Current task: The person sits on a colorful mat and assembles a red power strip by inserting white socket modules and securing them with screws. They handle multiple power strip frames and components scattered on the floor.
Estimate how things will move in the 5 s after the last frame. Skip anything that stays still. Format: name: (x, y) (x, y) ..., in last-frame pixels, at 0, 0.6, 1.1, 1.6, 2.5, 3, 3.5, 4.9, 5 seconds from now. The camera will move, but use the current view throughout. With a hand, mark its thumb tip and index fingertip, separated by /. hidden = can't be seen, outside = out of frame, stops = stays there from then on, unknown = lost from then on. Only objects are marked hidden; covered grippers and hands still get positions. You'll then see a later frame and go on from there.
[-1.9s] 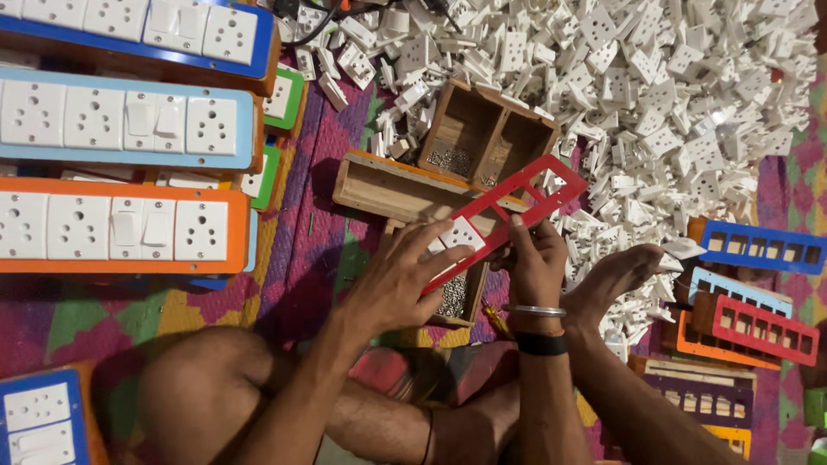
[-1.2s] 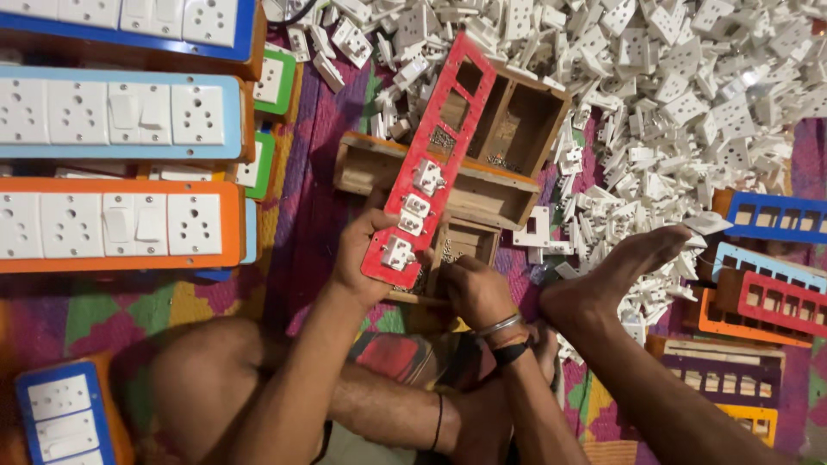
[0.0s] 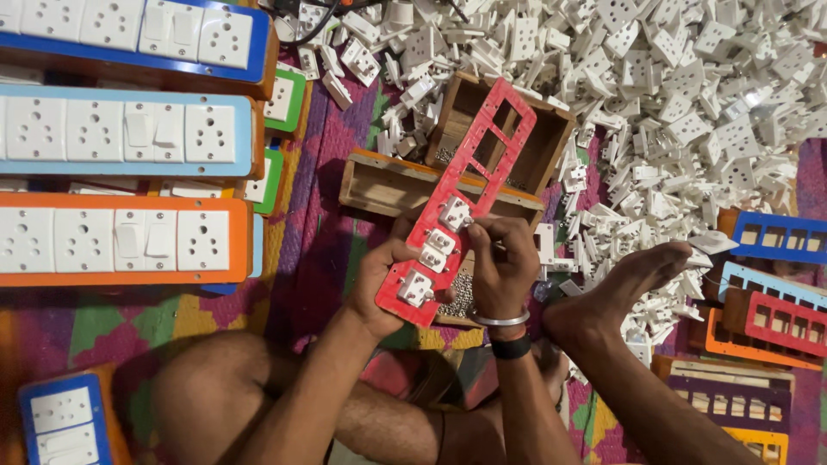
red power strip faceplate with white modules: (459, 204) (456, 204) (442, 204) (435, 199) (444, 210) (441, 211) (448, 213) (474, 213) (481, 209)
left hand: (413, 248)/(432, 217) (410, 242)/(445, 232) (405, 240)/(436, 224) (401, 240)/(420, 206) (423, 250)/(427, 210) (424, 251)/(427, 210) (431, 261)/(434, 213) (446, 276)/(458, 228) (449, 278)/(461, 228)
right hand: (475, 225)/(479, 225) (474, 261)/(481, 218) (464, 258)/(473, 219) (466, 272)/(463, 274) (440, 297)/(454, 299) (441, 291)/(460, 302) (480, 244)/(480, 238) (473, 220)/(478, 220) (485, 209)/(486, 213)

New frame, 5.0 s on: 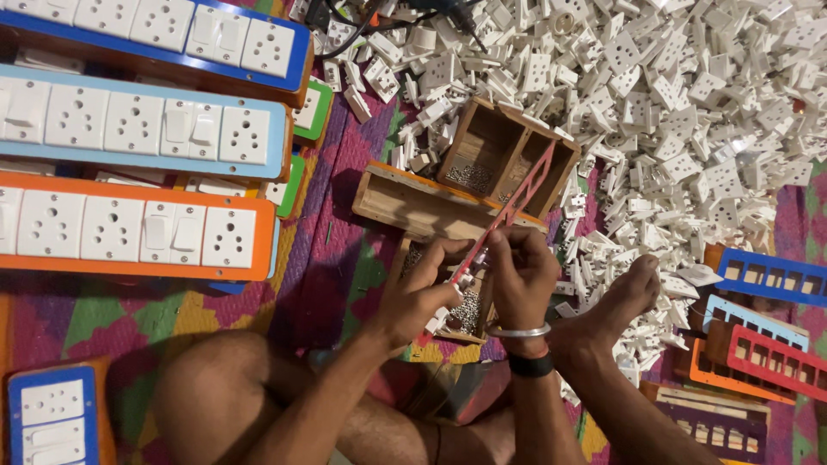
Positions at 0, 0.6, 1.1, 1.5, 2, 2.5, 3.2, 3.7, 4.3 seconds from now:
red power strip faceplate with white modules: (491, 232) (497, 234) (508, 233) (455, 203) (397, 183) (411, 197) (406, 219) (412, 222) (420, 214)
small two-compartment wooden tray full of screws and nuts: (447, 294) (447, 294) (447, 294) (447, 294) (442, 303) (440, 314) (431, 330) (431, 330) (467, 335)
white plastic plate with square hole: (533, 272) (533, 272) (533, 272) (533, 272) (533, 272) (533, 272) (518, 305) (488, 305) (458, 281)
left hand: (456, 297)/(469, 249) (461, 298)/(473, 253) (461, 302)/(477, 254) (430, 267)/(437, 214) (383, 249)/(381, 198) (398, 253)/(397, 205) (391, 266)/(394, 212) stops
right hand: (495, 233)/(494, 237) (499, 244)/(515, 245) (503, 246)/(520, 260) (539, 246)/(528, 261) (478, 312)/(493, 320) (470, 320)/(487, 323) (520, 315)/(534, 308) (503, 307)/(506, 293) (493, 325)/(503, 331)

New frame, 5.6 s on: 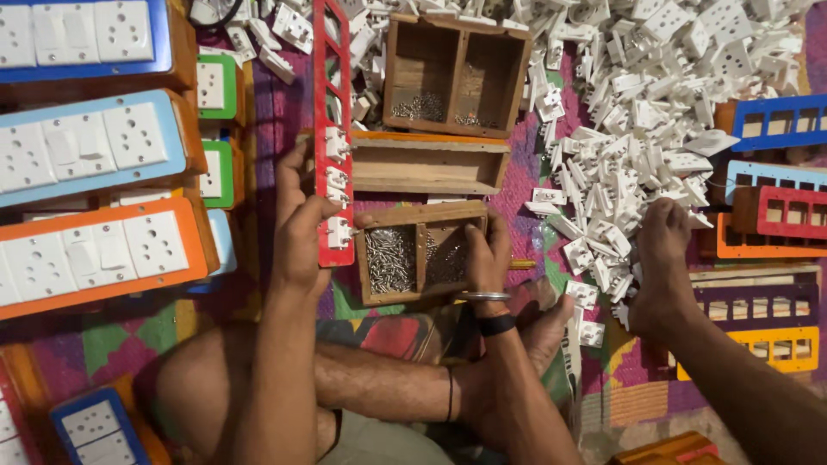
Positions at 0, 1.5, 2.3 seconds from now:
red power strip faceplate with white modules: (335, 133) (346, 150) (356, 151)
left hand: (330, 203)/(316, 141) (344, 211)/(332, 152) (354, 213)/(342, 153)
right hand: (469, 228)/(474, 213) (479, 213)/(474, 228) (479, 211)/(479, 218)

